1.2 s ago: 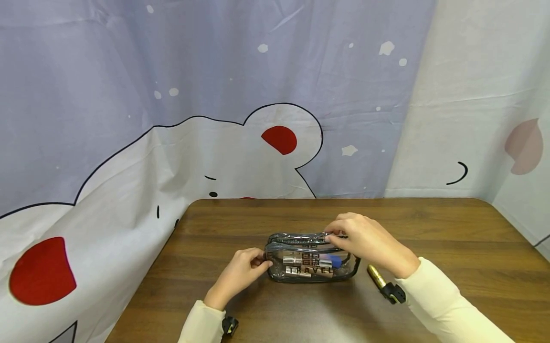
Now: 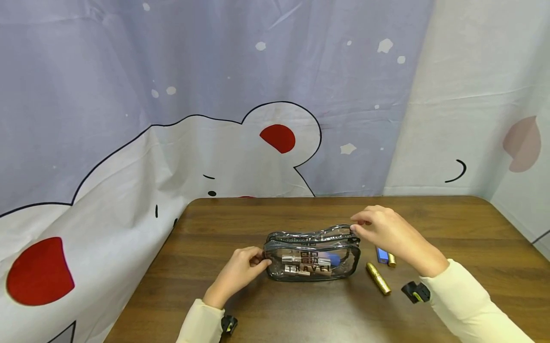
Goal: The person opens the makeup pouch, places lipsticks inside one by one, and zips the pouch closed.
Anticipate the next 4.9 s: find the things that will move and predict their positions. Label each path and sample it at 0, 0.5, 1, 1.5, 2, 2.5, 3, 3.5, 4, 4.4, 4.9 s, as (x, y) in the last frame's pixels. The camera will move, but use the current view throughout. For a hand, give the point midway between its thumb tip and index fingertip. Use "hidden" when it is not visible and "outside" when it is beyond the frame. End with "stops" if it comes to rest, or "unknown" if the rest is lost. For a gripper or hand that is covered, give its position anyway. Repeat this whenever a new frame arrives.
right hand: (350, 223) (362, 223) (374, 228) (381, 235) (392, 250) (390, 258) (390, 260) (392, 258) (397, 260) stops

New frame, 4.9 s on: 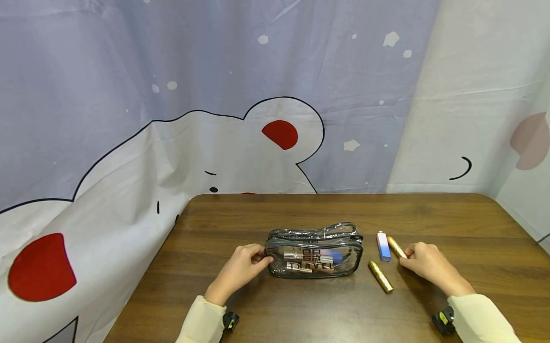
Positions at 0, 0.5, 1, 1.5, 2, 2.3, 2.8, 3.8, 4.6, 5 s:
slim gold lipstick: (398, 249) (400, 245) (398, 236) (395, 229) (388, 221) (381, 218) (371, 215) (339, 225) (327, 232) (327, 238)
right hand: (402, 259) (402, 255) (402, 245) (400, 239) (393, 230) (387, 225) (377, 222) (348, 226) (337, 231) (335, 234)

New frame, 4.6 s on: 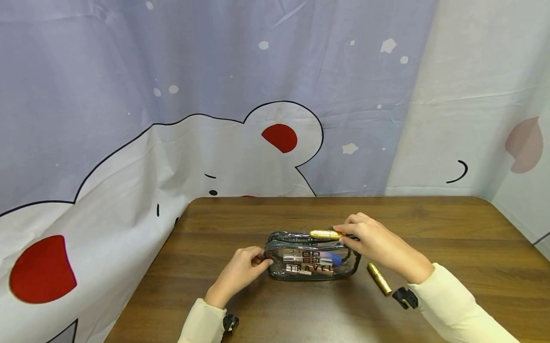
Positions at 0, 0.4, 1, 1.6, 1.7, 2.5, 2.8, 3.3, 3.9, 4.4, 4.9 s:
slim gold lipstick: (327, 234) (326, 239) (328, 242) (328, 245) (328, 245) (333, 249) stops
right hand: (336, 233) (334, 236) (335, 238) (333, 242) (333, 243) (341, 238) (340, 235) (346, 234) (356, 233) (370, 231) (376, 236)

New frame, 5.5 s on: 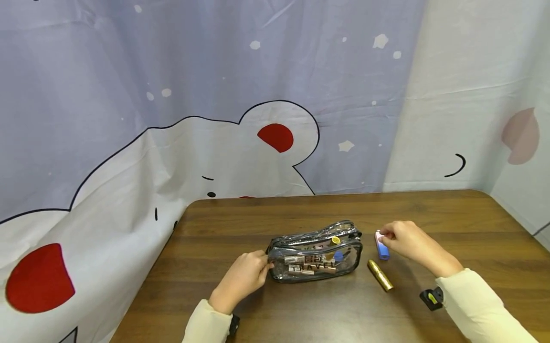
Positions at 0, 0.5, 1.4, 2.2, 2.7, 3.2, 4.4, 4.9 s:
pink and blue gradient lipstick: (382, 246) (382, 246) (383, 246) (384, 245) (384, 245) (386, 244) (386, 228) (370, 219)
right hand: (376, 235) (381, 239) (380, 246) (376, 251) (380, 252) (385, 252) (385, 231) (371, 219)

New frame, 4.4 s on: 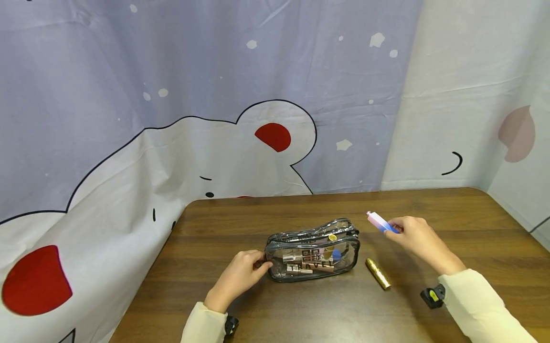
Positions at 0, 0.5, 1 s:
pink and blue gradient lipstick: (382, 224) (365, 214) (343, 224)
right hand: (383, 229) (369, 217) (348, 222)

